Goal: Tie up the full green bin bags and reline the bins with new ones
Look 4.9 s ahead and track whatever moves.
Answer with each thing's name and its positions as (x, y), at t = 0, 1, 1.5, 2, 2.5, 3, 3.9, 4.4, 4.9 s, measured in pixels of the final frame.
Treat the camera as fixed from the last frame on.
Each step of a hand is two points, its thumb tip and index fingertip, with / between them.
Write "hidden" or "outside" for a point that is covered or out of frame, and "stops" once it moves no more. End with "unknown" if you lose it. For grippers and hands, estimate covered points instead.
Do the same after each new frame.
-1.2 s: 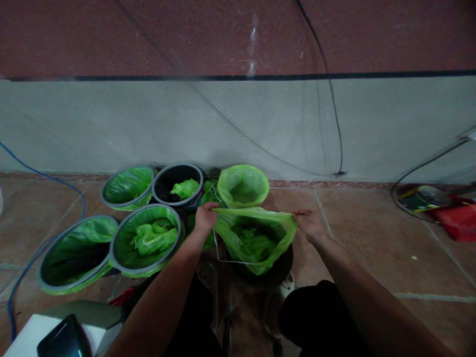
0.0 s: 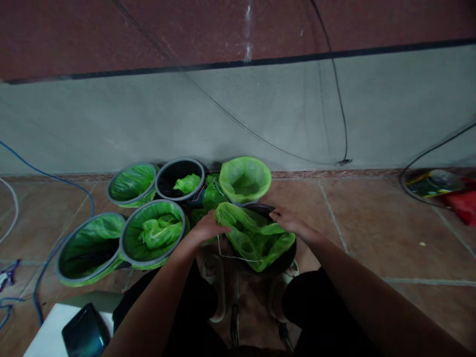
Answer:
green bin bag with white drawstring: (255, 238) (265, 244) (263, 237) (264, 235) (261, 237) (259, 234) (258, 231) (254, 231) (258, 234)
left hand: (229, 231)/(227, 219) (257, 253)/(260, 253) (256, 247)/(258, 245) (260, 250)/(260, 248) (257, 244)/(255, 242) (257, 240)/(257, 240) (251, 221)/(255, 228) (256, 233)/(254, 224) (257, 233)/(257, 224)
right hand: (269, 215)/(268, 221) (264, 222)/(260, 219) (267, 209)/(264, 209) (274, 206)/(271, 210) (264, 234)/(260, 236) (259, 239)/(260, 242) (255, 232)/(247, 229) (259, 238)/(250, 239) (255, 240)/(253, 228)

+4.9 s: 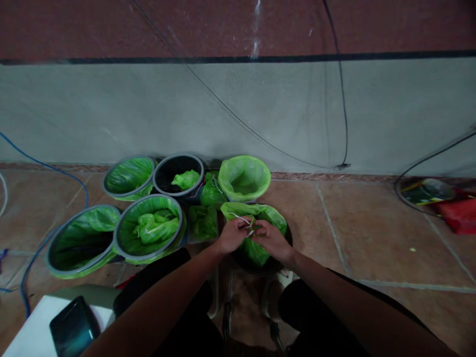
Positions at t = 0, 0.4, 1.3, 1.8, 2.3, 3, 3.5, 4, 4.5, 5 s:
left hand: (254, 232)/(255, 223) (248, 238)/(246, 236) (253, 242)/(256, 226) (248, 232)/(250, 215) (251, 229)/(252, 224) (252, 230)/(252, 217) (253, 230)/(252, 212) (230, 208)/(233, 213) (235, 216)/(234, 219) (247, 234)/(248, 232)
right hand: (252, 239)/(251, 227) (254, 239)/(253, 235) (260, 231)/(257, 240) (265, 218)/(260, 219) (262, 215)/(260, 215) (258, 219)/(257, 223) unknown

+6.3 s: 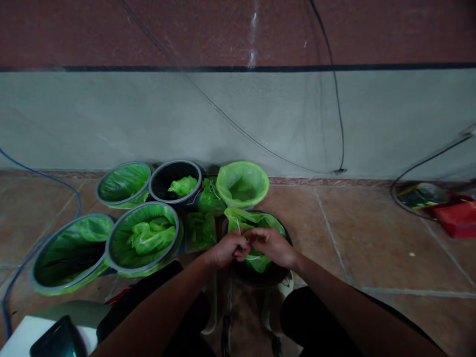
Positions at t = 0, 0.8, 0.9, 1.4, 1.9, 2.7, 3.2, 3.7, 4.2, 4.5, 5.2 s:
green bin bag with white drawstring: (257, 238) (264, 241) (265, 240) (257, 241) (255, 245) (254, 255) (253, 241) (256, 254) (252, 253) (248, 251) (251, 254)
left hand: (245, 248)/(252, 237) (264, 232)/(266, 235) (260, 229)/(263, 241) (244, 228)/(246, 237) (247, 235)/(246, 245) (256, 245)/(255, 248) (235, 209)/(241, 221) unknown
right hand: (252, 244)/(245, 244) (264, 209)/(260, 210) (266, 204)/(265, 203) unknown

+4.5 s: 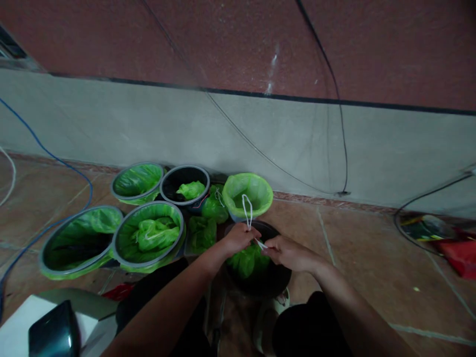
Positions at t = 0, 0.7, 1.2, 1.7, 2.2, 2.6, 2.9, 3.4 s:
left hand: (257, 232)/(262, 240) (259, 241)/(258, 239) (254, 234)/(252, 236) (256, 227)/(255, 240) (265, 238)/(265, 244) (253, 229)/(255, 230) (254, 236)/(255, 234) (250, 237)/(260, 234)
right hand: (267, 252)/(271, 260) (259, 245)/(250, 238) (268, 232)/(264, 236) (268, 229)/(268, 237) (262, 221)/(257, 229) (258, 236)/(256, 240) (258, 241)/(258, 246) (259, 241)/(257, 247)

